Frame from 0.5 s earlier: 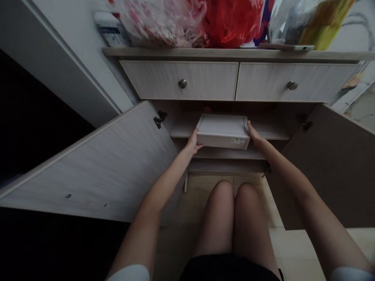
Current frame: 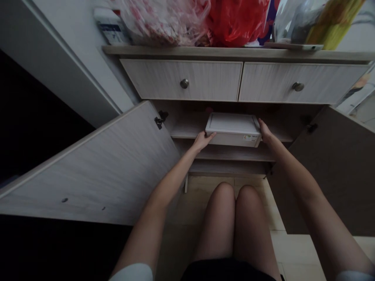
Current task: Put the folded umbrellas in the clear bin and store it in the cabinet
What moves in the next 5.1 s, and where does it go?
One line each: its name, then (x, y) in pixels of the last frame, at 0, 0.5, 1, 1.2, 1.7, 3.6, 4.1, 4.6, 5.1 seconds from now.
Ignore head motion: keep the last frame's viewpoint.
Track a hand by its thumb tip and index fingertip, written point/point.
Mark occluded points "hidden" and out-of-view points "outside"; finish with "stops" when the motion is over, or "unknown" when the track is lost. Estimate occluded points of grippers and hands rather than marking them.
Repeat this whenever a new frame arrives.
left light wood cabinet door: (112, 173) (112, 173) (112, 173) (112, 173) (112, 173) (112, 173) (128, 173) (173, 161) (193, 142)
right light wood cabinet door: (329, 170) (329, 170) (329, 170) (329, 170) (329, 170) (329, 170) (325, 170) (319, 169) (291, 149)
white plastic drawer housing box: (234, 130) (235, 128) (235, 127) (234, 124) (233, 118) (236, 118) stops
left hand: (216, 133)/(213, 133) (217, 134)/(211, 131) (226, 145)/(221, 130) (227, 142)/(221, 127) (227, 131)/(222, 119) (81, 240)/(67, 235) (96, 220)/(102, 213) (180, 193)/(171, 187) (219, 159)/(216, 161)
right hand: (259, 117)/(249, 121) (266, 116)/(260, 117) (241, 146)/(244, 134) (241, 142)/(243, 130) (238, 132)/(240, 122) unknown

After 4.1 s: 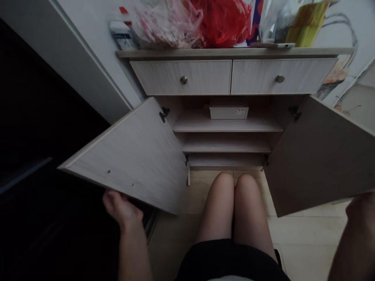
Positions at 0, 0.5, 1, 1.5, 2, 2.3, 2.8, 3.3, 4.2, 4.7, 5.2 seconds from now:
left light wood cabinet door: (138, 156) (175, 148) (192, 132) (194, 131) (195, 129) (195, 130) (196, 130) (195, 131) (195, 131) (195, 132) (182, 141)
right light wood cabinet door: (310, 152) (302, 150) (275, 132) (267, 131) (266, 128) (266, 128) (265, 129) (264, 129) (264, 129) (266, 131) (272, 134)
left hand: (116, 188)/(119, 186) (182, 170)/(174, 168) (214, 145)/(213, 147) (223, 133)/(221, 136) (226, 126)/(224, 128) (226, 126)/(223, 126) (225, 127)/(224, 126) (215, 123)/(214, 113) (221, 125)/(218, 118) (222, 131)/(222, 130) (189, 162)/(188, 161)

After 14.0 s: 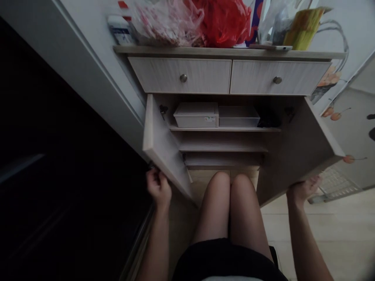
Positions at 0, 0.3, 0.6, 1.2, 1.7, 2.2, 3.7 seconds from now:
left light wood cabinet door: (164, 148) (183, 136) (188, 132) (193, 130) (193, 129) (192, 128) (125, 150)
right light wood cabinet door: (299, 148) (280, 141) (266, 132) (263, 130) (263, 129) (262, 128) (315, 150)
left hand: (158, 173)/(158, 170) (196, 155)/(197, 155) (210, 144)/(211, 144) (222, 128)/(222, 129) (223, 124)/(224, 125) (223, 124)/(223, 125) (216, 115)/(216, 127)
right hand: (302, 173)/(299, 160) (277, 162)/(274, 154) (248, 144)/(245, 140) (233, 127)/(232, 127) (230, 123)/(232, 123) (230, 122)/(231, 122) (238, 115)/(234, 120)

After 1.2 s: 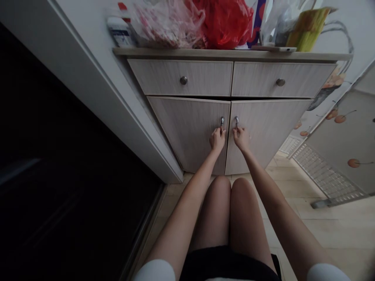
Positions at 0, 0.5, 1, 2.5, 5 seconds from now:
left light wood cabinet door: (193, 133) (193, 131) (193, 130) (123, 155) (123, 155)
right light wood cabinet door: (265, 133) (265, 132) (265, 131) (320, 156) (320, 156)
left hand: (224, 131)/(224, 132) (225, 127)/(225, 127) (224, 126)/(224, 128) (217, 118)/(217, 130) (130, 167)/(128, 162)
right hand: (234, 130)/(234, 129) (232, 125)/(233, 125) (232, 125)/(233, 125) (240, 118)/(236, 123) (328, 165)/(324, 156)

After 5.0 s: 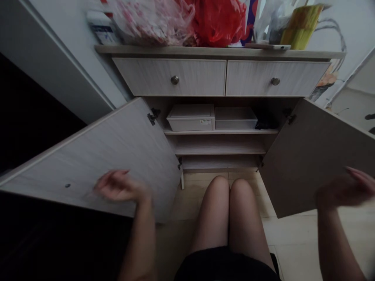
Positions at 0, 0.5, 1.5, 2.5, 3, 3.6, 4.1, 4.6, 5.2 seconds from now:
clear plastic bin: (236, 119) (236, 119) (238, 147) (233, 170) stops
black patterned folded umbrella: (262, 120) (262, 120) (262, 120) (262, 120) (257, 118) (251, 120) (234, 155) (228, 162) (229, 160)
left hand: (117, 175)/(116, 170) (219, 121)/(221, 121) (210, 153)/(214, 154) unknown
right hand: (325, 165)/(320, 156) (254, 123)/(253, 120) (262, 154)/(263, 156) (256, 170)/(258, 166) (255, 124)/(258, 122) (257, 127)/(260, 121) (254, 155)/(253, 151) (249, 163)/(244, 158) (258, 129)/(260, 126)

